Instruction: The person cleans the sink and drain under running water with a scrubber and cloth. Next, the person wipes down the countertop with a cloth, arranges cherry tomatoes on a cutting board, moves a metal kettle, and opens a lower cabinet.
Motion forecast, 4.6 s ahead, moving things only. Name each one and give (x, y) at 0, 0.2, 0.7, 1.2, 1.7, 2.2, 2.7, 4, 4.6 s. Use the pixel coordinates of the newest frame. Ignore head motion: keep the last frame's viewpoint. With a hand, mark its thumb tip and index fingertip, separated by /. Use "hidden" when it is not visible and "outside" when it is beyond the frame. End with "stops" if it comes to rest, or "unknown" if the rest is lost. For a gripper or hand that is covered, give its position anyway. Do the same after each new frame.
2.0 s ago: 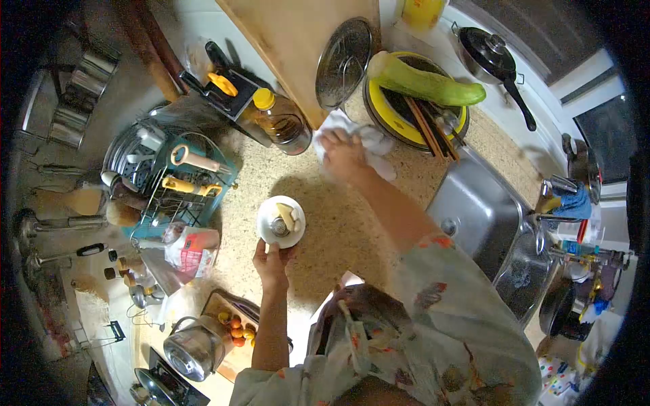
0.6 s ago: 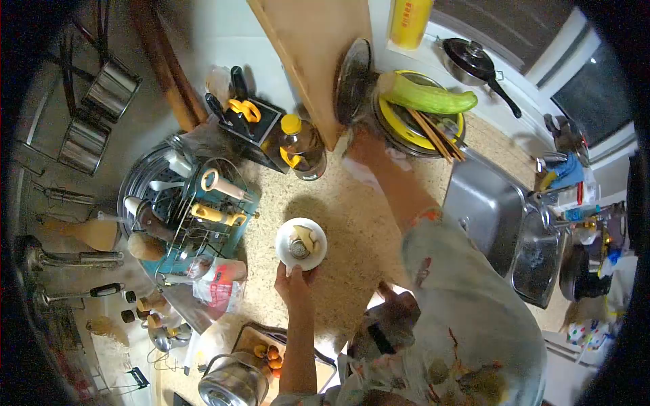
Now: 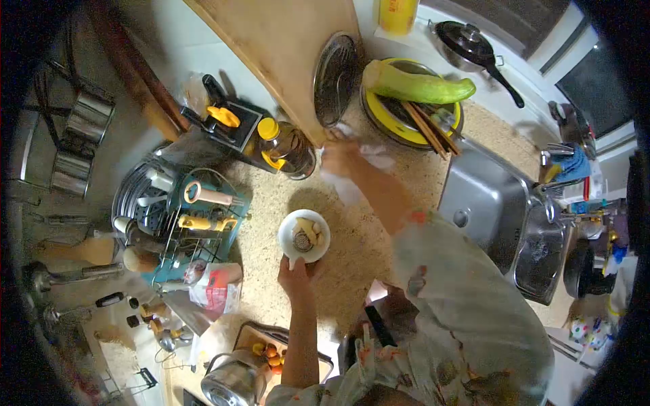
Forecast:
white cloth: (350, 165) (354, 162) (344, 174) (336, 185) (317, 187) (415, 190) (381, 234) (281, 199) (284, 206)
small white bowl: (304, 235) (304, 237) (288, 244) (265, 254) (269, 260) (328, 212) (350, 171) stops
oil bottle with yellow cap: (286, 149) (286, 149) (278, 178) (248, 217) (248, 217) (248, 217) (248, 217) (297, 309) (281, 319)
left hand: (299, 258)/(295, 245) (300, 260)/(297, 246) (288, 269)/(281, 256) (265, 274)/(256, 264) (267, 281)/(258, 272) (323, 234)/(318, 222) (336, 202)/(325, 195) (328, 316)/(310, 306) (313, 317)/(290, 306)
right hand: (324, 160)/(320, 141) (331, 171)/(328, 165) (317, 167)/(311, 142) (324, 205)/(309, 185) (306, 213)/(288, 209) (394, 171)/(390, 152) (351, 251)/(350, 222) (244, 191)/(235, 185) (251, 209)/(249, 199)

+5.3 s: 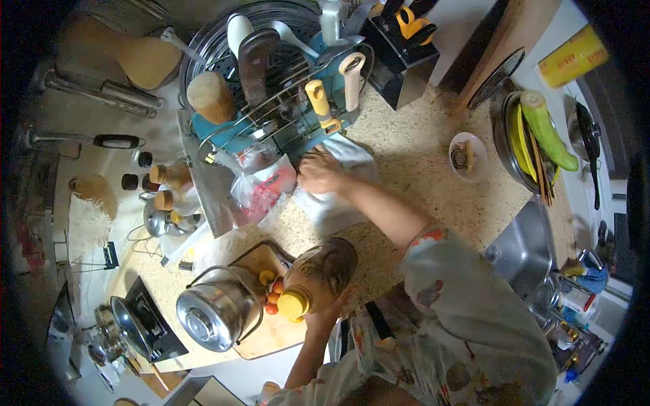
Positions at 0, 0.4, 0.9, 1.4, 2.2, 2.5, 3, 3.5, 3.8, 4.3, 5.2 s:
white cloth: (337, 183) (350, 183) (436, 229) (455, 242) (322, 185) (332, 218) (299, 206) (357, 252) (445, 257) (490, 293) (486, 350)
oil bottle with yellow cap: (319, 277) (315, 274) (381, 152) (399, 111) stops
clear plastic bag with red print: (262, 187) (262, 187) (262, 187) (262, 187) (249, 183) (250, 181) (256, 177) (250, 179) (259, 188) stops
left hand: (350, 289)/(332, 270) (351, 284)/(315, 261) (410, 180)/(378, 147) (416, 145)/(378, 116) (240, 212)/(224, 205) (245, 209)/(224, 206) (251, 207)/(234, 198) (240, 203)/(232, 193) (287, 221)/(247, 213) (326, 272)/(299, 252) (393, 346)/(396, 338)
right hand: (302, 179)/(310, 174) (308, 187)/(304, 170) (400, 226)/(390, 203) (441, 231)/(459, 200) (293, 191)/(295, 163) (314, 248)/(302, 215) (260, 208)/(252, 175) (329, 275)/(315, 253) (429, 258)/(437, 233) (503, 284)/(510, 278) (467, 351)/(481, 339)

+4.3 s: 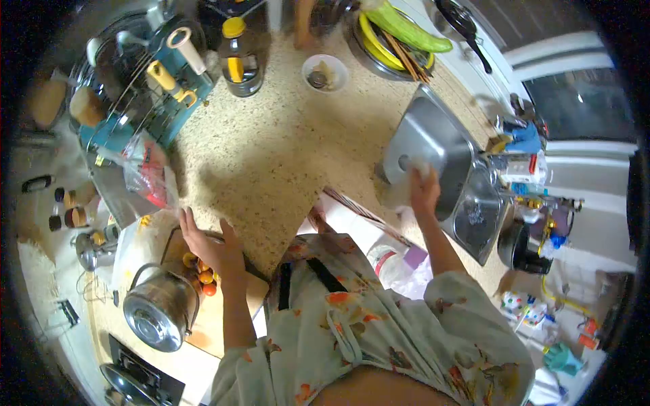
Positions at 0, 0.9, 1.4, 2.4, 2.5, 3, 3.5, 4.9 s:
white cloth: (408, 186) (442, 246) (415, 143) (441, 183) (416, 164) (241, 182) (218, 197) (218, 197)
steel kettle with lid and handle: (160, 310) (160, 310) (160, 310) (160, 310) (160, 310) (160, 310) (158, 306) (270, 403)
left hand: (221, 219)/(187, 208) (329, 271)/(321, 258) (315, 347)/(301, 345) (315, 335)/(305, 328) (313, 339)/(302, 333) (255, 353)/(238, 350) (197, 339)/(195, 328) outside/(286, 400)
right hand: (415, 170)/(421, 163) (427, 257)/(433, 239) (417, 149)/(430, 136) (454, 184)/(456, 165) (436, 170)/(446, 146) (241, 200)/(232, 179) (156, 253)/(163, 251) (307, 312)/(297, 301)

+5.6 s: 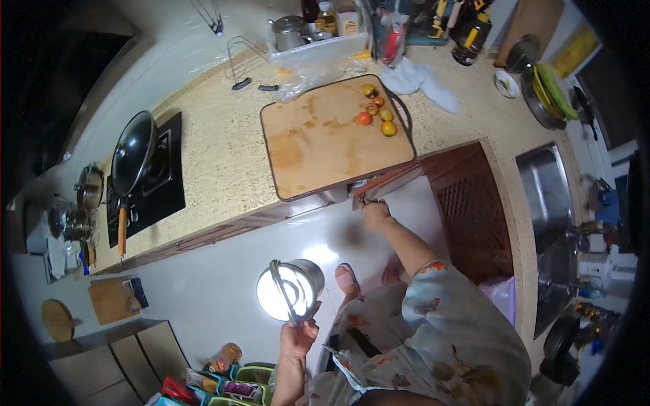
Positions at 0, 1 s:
steel kettle with lid and handle: (289, 289) (390, 259)
red-brown cabinet door: (388, 185) (460, 206)
left hand: (300, 318)/(308, 304) (384, 284)/(390, 279)
right hand: (368, 222)/(364, 207) (472, 261)/(469, 262)

